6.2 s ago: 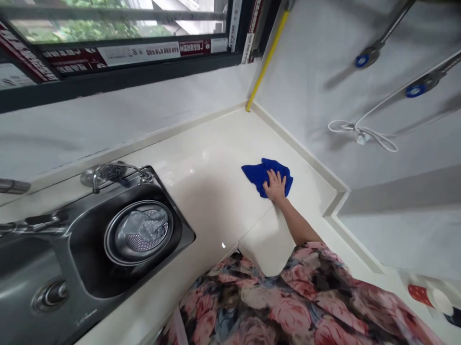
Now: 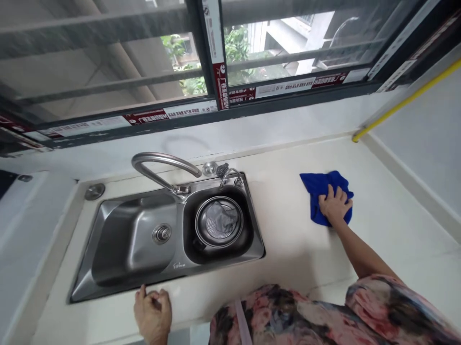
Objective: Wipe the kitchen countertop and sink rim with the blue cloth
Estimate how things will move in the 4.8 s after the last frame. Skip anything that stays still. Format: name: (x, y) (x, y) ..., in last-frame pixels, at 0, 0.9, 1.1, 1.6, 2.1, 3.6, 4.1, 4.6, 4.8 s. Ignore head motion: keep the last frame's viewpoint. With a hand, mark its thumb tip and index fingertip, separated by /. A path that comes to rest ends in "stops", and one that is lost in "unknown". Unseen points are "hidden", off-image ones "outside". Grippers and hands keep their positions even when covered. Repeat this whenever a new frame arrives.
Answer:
blue cloth: (327, 196) (310, 199) (313, 199) (314, 198) (313, 200) (227, 164) (225, 172) (301, 170) (323, 180)
steel wool scrubber: (223, 170) (223, 170) (223, 170) (206, 209) (213, 236) stops
round metal drain cover: (209, 170) (209, 170) (209, 170) (209, 170) (212, 170) (192, 173) stops
left hand: (162, 291)/(159, 299) (225, 177)/(220, 166) (224, 174)/(221, 166) (209, 211)/(206, 204) (212, 174)/(209, 168) (160, 327)/(158, 319) (162, 313)/(160, 311) (165, 301)/(166, 297) (166, 299)/(167, 295)
right hand: (323, 195)/(329, 186) (304, 200)/(311, 187) (305, 198)/(312, 187) (306, 198)/(312, 186) (305, 199)/(312, 185) (226, 162)/(219, 159) (224, 173)/(218, 172) (304, 170)/(302, 165) (322, 180)/(324, 175)

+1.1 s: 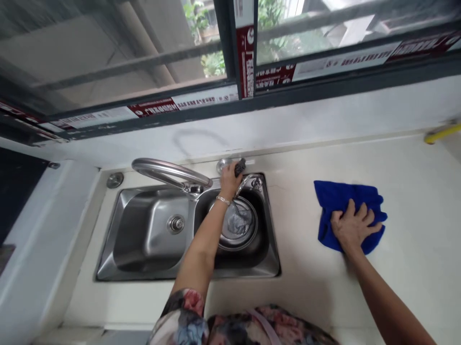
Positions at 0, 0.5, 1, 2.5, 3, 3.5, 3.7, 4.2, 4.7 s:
blue cloth: (350, 215) (351, 213) (349, 215) (245, 160) (242, 168) (337, 175) (367, 191) (279, 183) (258, 168)
steel wool scrubber: (240, 167) (218, 207) (225, 236) stops
round metal drain cover: (223, 167) (223, 167) (228, 167) (205, 168) stops
left hand: (241, 172)/(237, 163) (222, 210)/(219, 202) (227, 170)/(225, 163) (170, 319)/(168, 310) (172, 305)/(170, 301) (175, 294)/(176, 290) stops
right hand: (339, 212)/(350, 198) (340, 212)/(351, 198) (339, 213)/(351, 197) (244, 158)/(236, 154) (241, 170)/(234, 168) (342, 176)/(340, 168) (366, 192)/(370, 184) (273, 181)/(269, 171) (257, 166)/(250, 158)

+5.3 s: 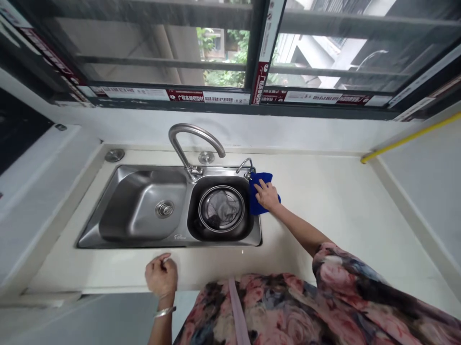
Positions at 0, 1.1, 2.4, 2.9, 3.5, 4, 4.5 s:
blue cloth: (263, 193) (267, 177) (282, 248) (269, 181) (267, 174) (274, 246) (281, 212)
right hand: (257, 193)/(254, 185) (265, 173)/(266, 165) (283, 253)/(272, 234) (268, 182)/(263, 172) (264, 174)/(263, 165) (275, 247)/(263, 236) (280, 212)/(272, 200)

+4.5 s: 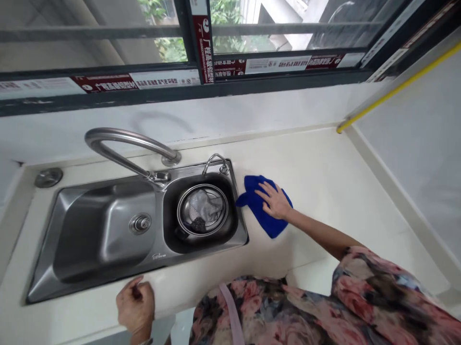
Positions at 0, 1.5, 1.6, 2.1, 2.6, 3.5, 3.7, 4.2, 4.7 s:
blue cloth: (265, 203) (329, 180) (337, 189) (312, 204) (286, 240) (284, 228) (283, 211) (277, 168) (263, 161)
left hand: (142, 282)/(142, 279) (138, 284)/(138, 282) (138, 283)/(138, 280) (179, 254)/(181, 248) (244, 199)/(248, 194) (254, 177)/(242, 167) (254, 178)/(242, 167) (252, 180)/(240, 170) (251, 182)/(241, 170)
right hand: (264, 203)/(255, 191) (321, 175)/(328, 169) (328, 183)/(336, 177) (304, 200)/(313, 192) (281, 238)/(284, 223) (276, 225)/(281, 209) (275, 207)/(280, 192) (269, 165)/(275, 154) (255, 163)/(254, 152)

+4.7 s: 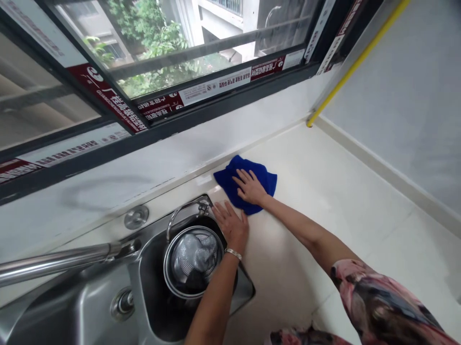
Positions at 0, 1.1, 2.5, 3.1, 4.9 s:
blue cloth: (246, 183) (253, 168) (387, 206) (398, 255) (424, 299)
left hand: (240, 211)/(224, 202) (238, 211)/(222, 202) (242, 206)/(222, 196) (247, 205)/(225, 195) (252, 214)/(229, 194)
right hand: (238, 188)/(233, 176) (248, 166)/(238, 160) (379, 197)/(386, 189) (392, 246)/(403, 237) (423, 280)/(453, 289)

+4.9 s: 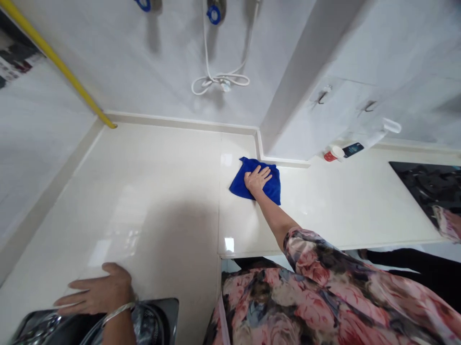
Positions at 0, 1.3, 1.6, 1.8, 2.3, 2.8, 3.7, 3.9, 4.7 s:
blue cloth: (256, 181) (244, 150) (221, 156) (187, 177) (178, 250) (215, 211) (164, 168) (145, 200) (219, 205)
left hand: (122, 266)/(67, 288) (112, 269)/(71, 291) (109, 268)/(72, 292) (110, 268)/(73, 291) (101, 272)/(72, 290) (103, 271)/(72, 289) (110, 271)/(79, 290) (105, 275)/(78, 289) (106, 275)/(80, 286)
right hand: (249, 174)/(258, 165) (235, 147)/(241, 138) (209, 155)/(213, 144) (172, 185)/(170, 169) (168, 266)/(152, 256) (209, 216)/(198, 209) (151, 174)/(152, 161) (131, 216)/(120, 205) (217, 212)/(206, 208)

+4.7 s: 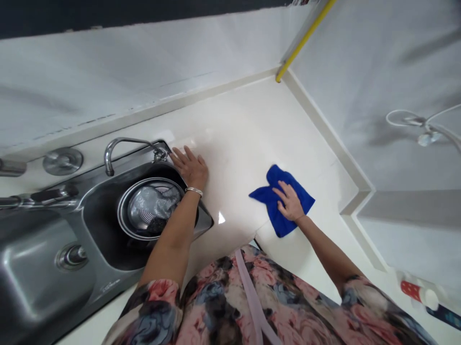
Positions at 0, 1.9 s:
blue cloth: (284, 199) (229, 236)
left hand: (199, 158)/(184, 147) outside
right hand: (277, 201)/(271, 190) (219, 242)/(215, 224)

